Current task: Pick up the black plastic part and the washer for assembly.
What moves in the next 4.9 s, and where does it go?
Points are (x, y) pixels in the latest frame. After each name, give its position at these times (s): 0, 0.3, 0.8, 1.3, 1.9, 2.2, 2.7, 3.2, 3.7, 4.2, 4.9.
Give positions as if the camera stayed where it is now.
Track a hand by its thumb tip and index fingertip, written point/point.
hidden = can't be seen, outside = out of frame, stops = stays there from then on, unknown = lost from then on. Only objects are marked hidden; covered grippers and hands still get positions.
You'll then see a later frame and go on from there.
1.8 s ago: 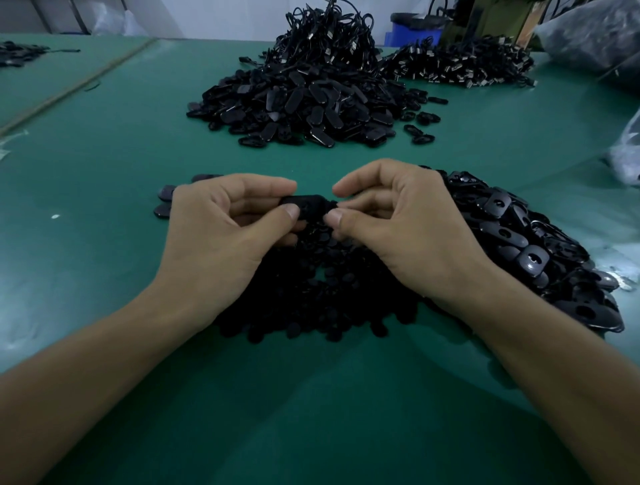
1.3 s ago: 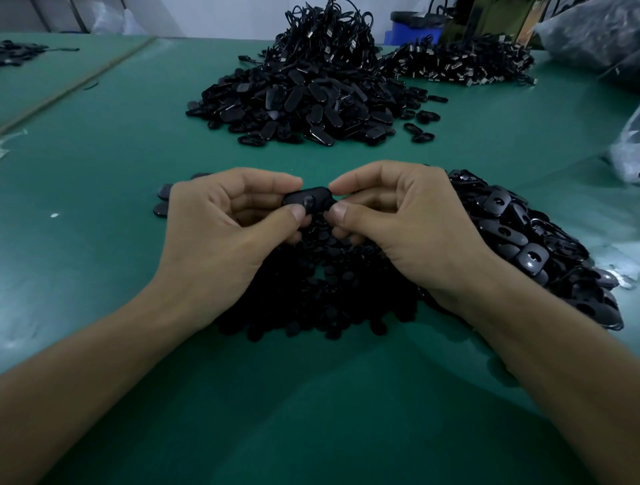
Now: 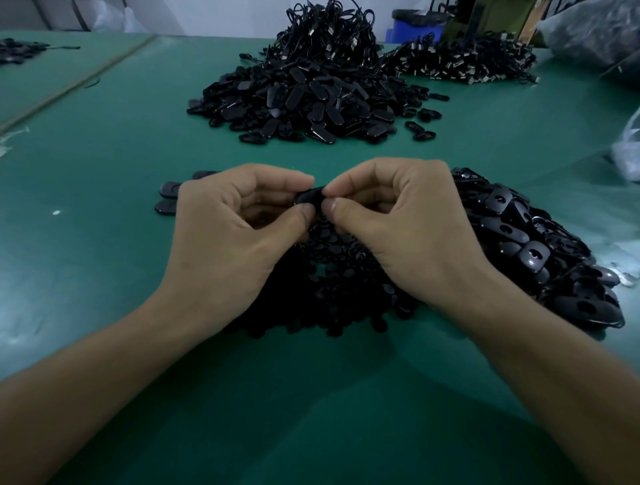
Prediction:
black oval plastic shell: (310, 197) (310, 201) (297, 195) (310, 201) (309, 207) (308, 207) (242, 168) (231, 184) hidden hidden hidden
black oval plastic shell: hidden hidden hidden hidden hidden hidden hidden hidden (328, 214) (318, 198) (298, 182)
left hand: (313, 207)/(314, 180) (317, 212)/(320, 184) (311, 200)/(308, 179) (321, 208)/(310, 174) (319, 218)/(311, 189) (325, 224)/(312, 198) (241, 171)/(250, 147) (225, 183)/(227, 165) (322, 182)/(318, 203) (314, 203)/(307, 184) (321, 198)/(317, 173)
right hand: (322, 204)/(325, 200) (320, 206)/(322, 202) (318, 206)/(303, 193) (322, 209)/(323, 195) (322, 211)/(326, 206) (322, 215)/(324, 210) (382, 198)/(371, 168) (411, 207)/(385, 180) (328, 223)/(327, 189) (324, 197)/(326, 190) (320, 207)/(320, 206)

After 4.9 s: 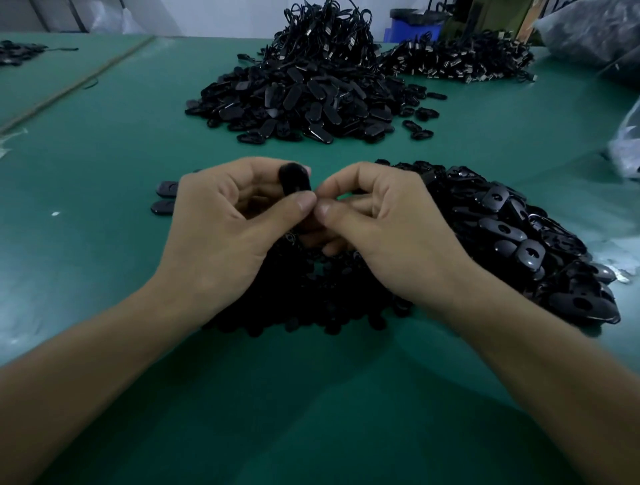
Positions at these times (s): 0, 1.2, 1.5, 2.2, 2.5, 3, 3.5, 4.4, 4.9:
black oval plastic shell: (295, 181) (298, 194) (298, 194) (291, 192) (302, 202) (304, 200) (312, 201) (300, 205) (306, 200)
left hand: (317, 197)/(313, 172) (290, 194)/(297, 174) (285, 191)/(294, 172) (283, 192)/(289, 174) (301, 200)/(312, 183) (305, 201)/(318, 183) (315, 210)/(326, 181) (310, 211)/(320, 184) (317, 212)/(315, 186)
right hand: (318, 206)/(317, 205) (323, 219)/(315, 209) (310, 215)/(318, 219) (322, 212)/(304, 206) (317, 206)/(312, 201) (321, 204)/(308, 197) (316, 203)/(333, 197) (315, 213)/(310, 197) (317, 204)/(320, 200)

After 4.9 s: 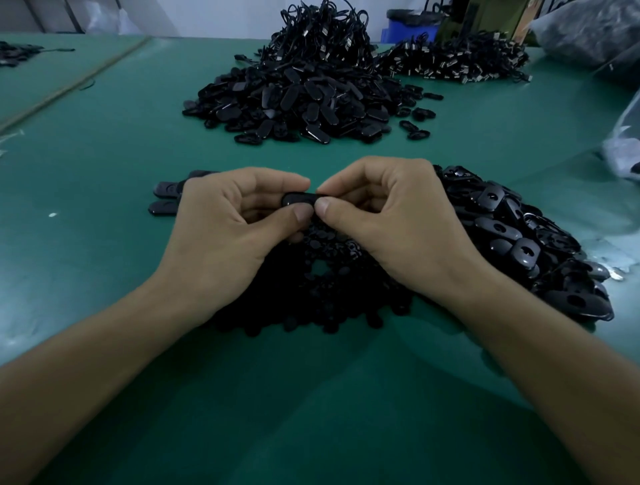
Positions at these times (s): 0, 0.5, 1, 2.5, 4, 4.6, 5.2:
black oval plastic shell: (303, 200) (306, 205) (302, 207) (236, 185) hidden hidden hidden
left hand: (315, 212)/(312, 186) (313, 217)/(310, 197) (308, 217)/(308, 203) (218, 196)/(236, 185) (308, 194)/(300, 172) (278, 187)/(284, 159) (282, 192)/(281, 172)
right hand: (315, 204)/(317, 200) (319, 213)/(322, 208) (316, 212)/(317, 210) (396, 209)/(382, 203) (312, 209)/(304, 217) (314, 242)/(311, 244) (330, 219)/(304, 211)

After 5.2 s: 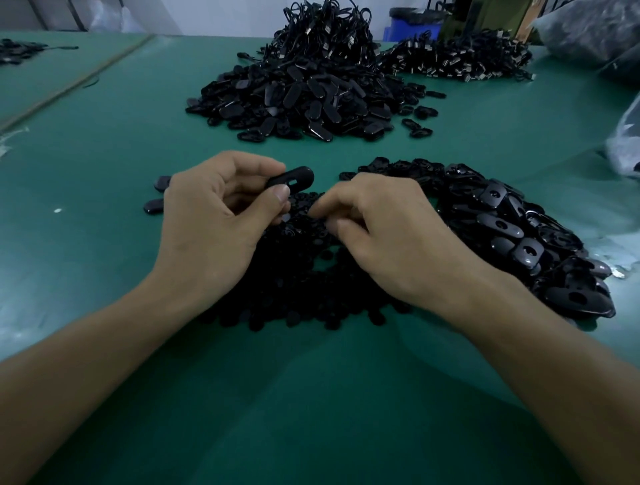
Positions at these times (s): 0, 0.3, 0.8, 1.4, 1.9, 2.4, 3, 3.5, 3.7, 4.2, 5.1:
black oval plastic shell: (291, 181) (294, 183) (305, 199) (295, 194) (303, 199) (305, 194) (307, 198) stops
left hand: (285, 189)/(284, 168) (289, 187)/(288, 166) (312, 207)/(319, 187) (310, 202)/(310, 186) (311, 208)/(310, 192) (308, 199)/(307, 183) (316, 206)/(317, 187) (318, 208)/(324, 184) (315, 203)/(323, 181) (306, 202)/(312, 187) (307, 200)/(313, 182)
right hand: (332, 215)/(306, 208) (327, 214)/(314, 218) (316, 202)/(314, 189) (307, 203)/(299, 193) (315, 194)/(308, 184) (322, 198)/(315, 194) (326, 201)/(306, 170) (327, 203)/(307, 190) (328, 197)/(320, 185) (322, 203)/(307, 190) (325, 198)/(322, 172)

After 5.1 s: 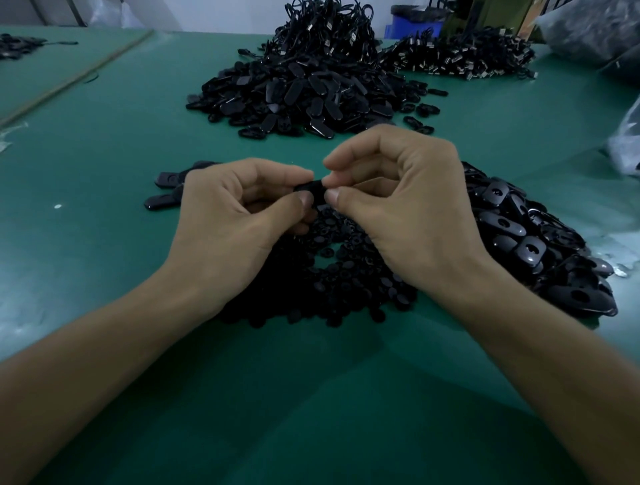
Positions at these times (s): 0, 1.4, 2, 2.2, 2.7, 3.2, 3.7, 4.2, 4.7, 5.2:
black oval plastic shell: (312, 191) (295, 187) (308, 188) (307, 188) (307, 195) (247, 173) (248, 173) (248, 173) hidden hidden
left hand: (310, 197)/(315, 179) (311, 190)/(307, 170) (311, 195)/(308, 176) (313, 196)/(310, 177) (316, 204)/(310, 190) (238, 165)/(248, 149) (231, 174)/(225, 172) (248, 167)/(249, 171) (324, 196)/(326, 191) (317, 195)/(309, 182)
right hand: (327, 195)/(325, 168) (318, 199)/(303, 164) (318, 200)/(316, 183) (318, 198)/(315, 182) (320, 196)/(313, 190) (393, 198)/(392, 189) (404, 200)/(404, 210) (392, 168)/(384, 160) (337, 173)/(331, 172) (327, 177)/(323, 179)

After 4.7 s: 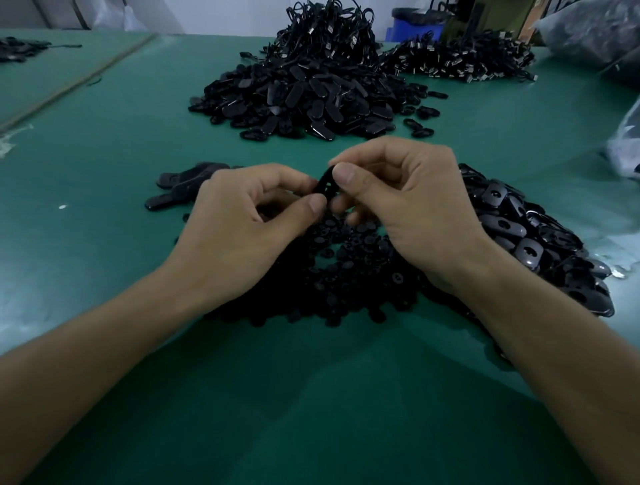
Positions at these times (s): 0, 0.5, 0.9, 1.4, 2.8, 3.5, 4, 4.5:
black oval plastic shell: (326, 185) (321, 190) (318, 180) (312, 180) (286, 196) (306, 194) (305, 193) (296, 186)
left hand: (324, 197)/(326, 192) (317, 196)/(310, 184) (307, 190)/(296, 169) (298, 175)/(294, 167) (298, 163)/(294, 152) (296, 180)/(293, 170) (295, 186)/(290, 178) (289, 181)/(289, 170)
right hand: (337, 174)/(331, 173) (328, 178)/(323, 180) (330, 192)/(329, 170) (327, 191)/(330, 181) (313, 237)/(315, 230) (324, 216)/(310, 210) (338, 196)/(324, 186) (337, 192)/(325, 198)

